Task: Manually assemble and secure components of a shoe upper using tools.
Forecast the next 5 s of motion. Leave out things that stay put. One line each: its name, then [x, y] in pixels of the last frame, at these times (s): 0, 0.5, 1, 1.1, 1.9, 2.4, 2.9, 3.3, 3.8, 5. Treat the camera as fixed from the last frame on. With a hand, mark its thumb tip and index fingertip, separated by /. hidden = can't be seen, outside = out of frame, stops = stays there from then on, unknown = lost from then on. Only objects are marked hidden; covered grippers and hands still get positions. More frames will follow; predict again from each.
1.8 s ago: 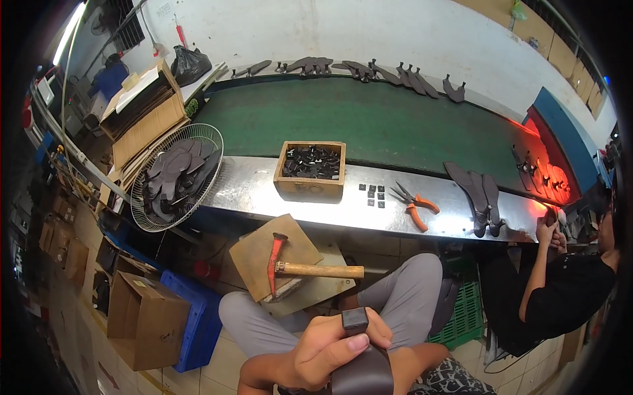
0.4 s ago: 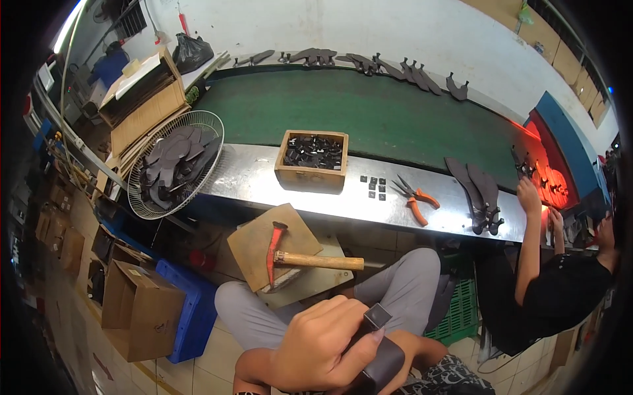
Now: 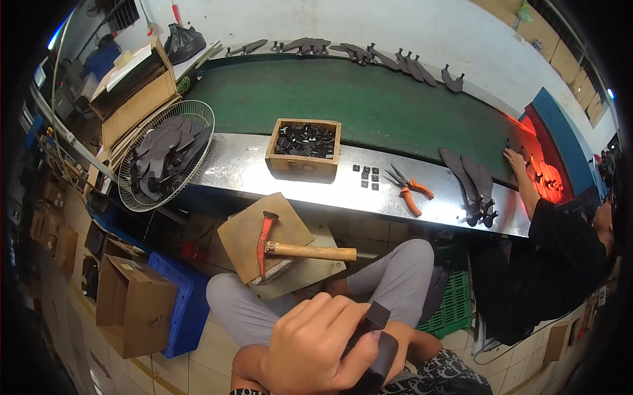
dark high-heel shoe sole: [377, 359] [353, 352] [372, 383] [373, 383] [374, 380] [378, 378] [373, 372] hidden hidden [378, 369]
left hand: [370, 325]/[365, 313] [362, 312]/[371, 327] [383, 356]/[393, 368] [384, 356]/[394, 367] [379, 352]/[395, 360] [380, 351]/[393, 358] [374, 342]/[389, 348] [319, 323]/[327, 304] [312, 275]/[315, 256] [380, 337]/[391, 344]
right hand: [372, 384]/[345, 393] [397, 349]/[372, 331] [397, 344]/[363, 334] [400, 346]/[365, 337] [396, 339]/[367, 332] [406, 326]/[360, 333] [402, 322]/[354, 328] [342, 296]/[310, 301] [375, 285]/[341, 290] [414, 306]/[370, 327]

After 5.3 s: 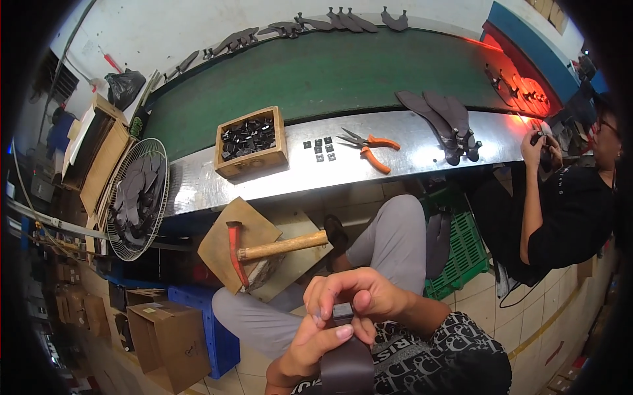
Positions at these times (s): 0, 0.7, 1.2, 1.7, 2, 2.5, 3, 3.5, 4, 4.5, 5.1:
dark high-heel shoe sole: [347, 365] [347, 337] [120, 214] hidden hidden hidden hidden hidden hidden hidden hidden
dark high-heel shoe sole: [446, 112] [446, 112] [446, 112] [446, 112] [446, 112] [446, 112] [446, 112] [446, 112] [446, 112] [438, 119] [464, 89]
left hand: [346, 334]/[366, 339] [336, 293]/[354, 302] [90, 218]/[91, 210] [166, 187]/[169, 178] [479, 362]/[497, 349] [521, 359]/[527, 357] [486, 357]/[491, 362] [479, 363]/[492, 361] [439, 323]/[439, 314] [341, 298]/[345, 295] [368, 274]/[370, 265]
right hand: [364, 297]/[322, 313] [352, 266]/[307, 268] [389, 227]/[374, 224] [392, 228]/[383, 226] [373, 240]/[376, 240] [372, 241]/[374, 238] [370, 239]/[373, 236] [373, 239]/[376, 236] [401, 216]/[398, 220] [429, 121]/[434, 120] [439, 89]/[439, 87]

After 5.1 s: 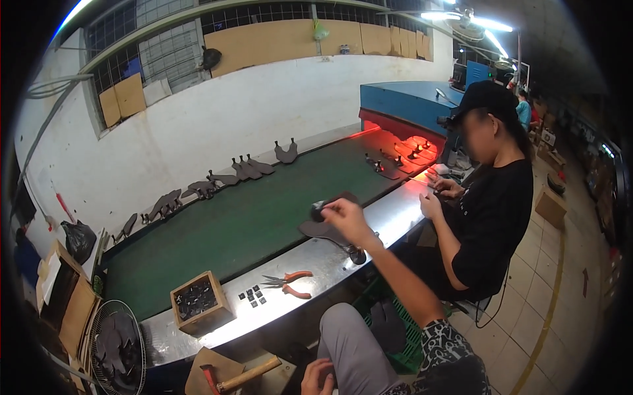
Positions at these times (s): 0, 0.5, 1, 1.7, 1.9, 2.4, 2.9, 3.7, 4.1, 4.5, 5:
dark high-heel shoe sole: [338, 205] outside outside outside outside [226, 394] outside outside stops
red-headed hammer with wooden handle: [237, 380] [240, 377] [243, 374] [290, 350] [287, 359] [284, 363] [277, 362] [287, 361] [285, 358] [292, 353] [306, 372]
small black heel tip: hidden hidden hidden hidden hidden hidden hidden hidden [188, 295] [203, 309] outside
left hand: [326, 374]/[325, 367] outside outside [198, 364]/[199, 364] [206, 366]/[208, 365] [204, 366]/[201, 365] [187, 363]/[175, 362] [188, 305]/[183, 300] [192, 302]/[189, 299] [204, 313]/[200, 313] outside
right hand: [321, 216]/[322, 213] outside/[218, 386] [266, 376]/[261, 366] [289, 363]/[301, 369] [286, 371]/[300, 378] [287, 372]/[300, 379] [281, 377]/[287, 379] [283, 369]/[289, 368] [283, 366]/[287, 365] [291, 364]/[291, 364] outside/[276, 392]

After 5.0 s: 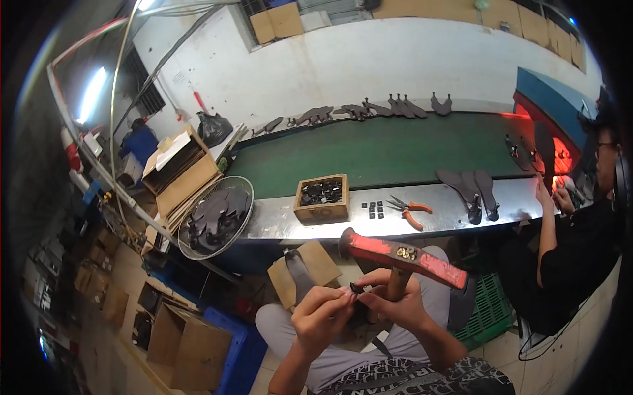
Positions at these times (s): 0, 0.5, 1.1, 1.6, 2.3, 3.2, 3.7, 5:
dark high-heel shoe sole: [301, 278] [310, 294] [334, 295] [338, 297] [334, 295] [334, 298] [333, 295] [337, 347]
red-headed hammer with wooden handle: [400, 274] [340, 253] [311, 247] [310, 255] [300, 255] [313, 257] [368, 253] [317, 278]
small black heel tip: [356, 289] [322, 271] [312, 263] [308, 272] hidden [307, 263] [311, 262] [328, 311]
left hand: [351, 299]/[348, 293] [300, 267]/[291, 258] [316, 268]/[309, 260] [319, 268]/[313, 259] [313, 265]/[309, 258] [313, 267]/[312, 260] [323, 276]/[287, 250] [335, 324]/[341, 322]
right hand: [363, 299]/[360, 284] [327, 277]/[326, 269] [314, 256]/[309, 249] [320, 262]/[312, 255] [313, 266]/[308, 254] [326, 270]/[323, 256] [342, 271]/[332, 252] [337, 308]/[320, 303]

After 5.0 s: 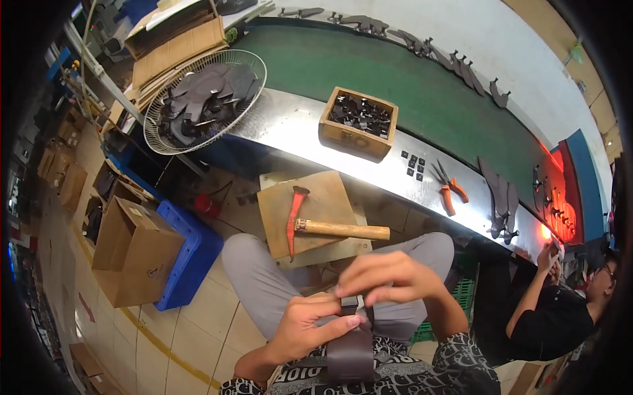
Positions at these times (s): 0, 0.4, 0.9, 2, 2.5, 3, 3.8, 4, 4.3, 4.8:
dark high-heel shoe sole: [349, 351] [364, 379] [376, 380] [349, 332] [454, 301] hidden hidden hidden hidden hidden
dark high-heel shoe sole: [492, 186] [492, 186] [492, 186] [492, 186] [492, 186] [498, 195] [303, 253] [306, 279] [304, 254] [294, 258]
red-headed hammer with wooden handle: [324, 227] [324, 227] [324, 227] [324, 227] [324, 227] [324, 227] [320, 226] [340, 226] [323, 228] [366, 222]
small black heel tip: [349, 302] [365, 320] [384, 340] [353, 282] hidden hidden hidden hidden hidden hidden
left hand: [352, 319]/[357, 314] [382, 357]/[382, 351] [383, 364]/[369, 357] [360, 295]/[362, 297] [453, 276]/[461, 251] [419, 259]/[424, 243] [328, 251]/[313, 221] [302, 221]/[293, 190] [294, 201]/[288, 178] [279, 185]/[282, 177]
right hand: [366, 306]/[346, 294] [391, 345]/[371, 335] [402, 347]/[371, 332] [436, 198]/[452, 187] [461, 297]/[463, 288] [499, 211]/[507, 213] [341, 242]/[342, 209] [366, 241]/[362, 213] [348, 245]/[342, 217] [369, 250]/[382, 225]

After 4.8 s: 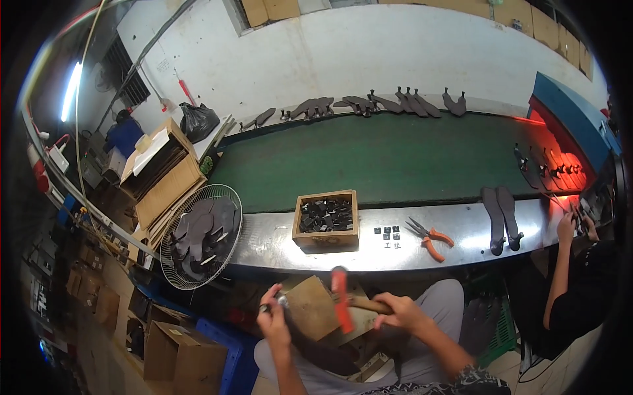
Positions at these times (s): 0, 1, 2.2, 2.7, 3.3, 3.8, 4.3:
dark high-heel shoe sole: [309, 348] [334, 360] [334, 360] [321, 331] [336, 335] stops
red-headed hammer with wooden handle: [359, 303] [461, 312] [368, 311] [325, 265] [288, 291] [291, 286] [300, 311]
small black heel tip: hidden [352, 271] [342, 341] [296, 290] [297, 294] [299, 297] [295, 302]
left hand: [274, 299]/[278, 289] [345, 275]/[344, 260] [342, 344]/[335, 342] [303, 292]/[294, 286] [308, 298]/[301, 293] [307, 296]/[303, 288] [310, 302]/[306, 291]
right hand: [371, 324]/[377, 299] [431, 330]/[431, 309] [348, 346]/[349, 336] [314, 296]/[317, 293] [303, 300]/[302, 295] [309, 302]/[307, 289] [321, 326]/[314, 303]

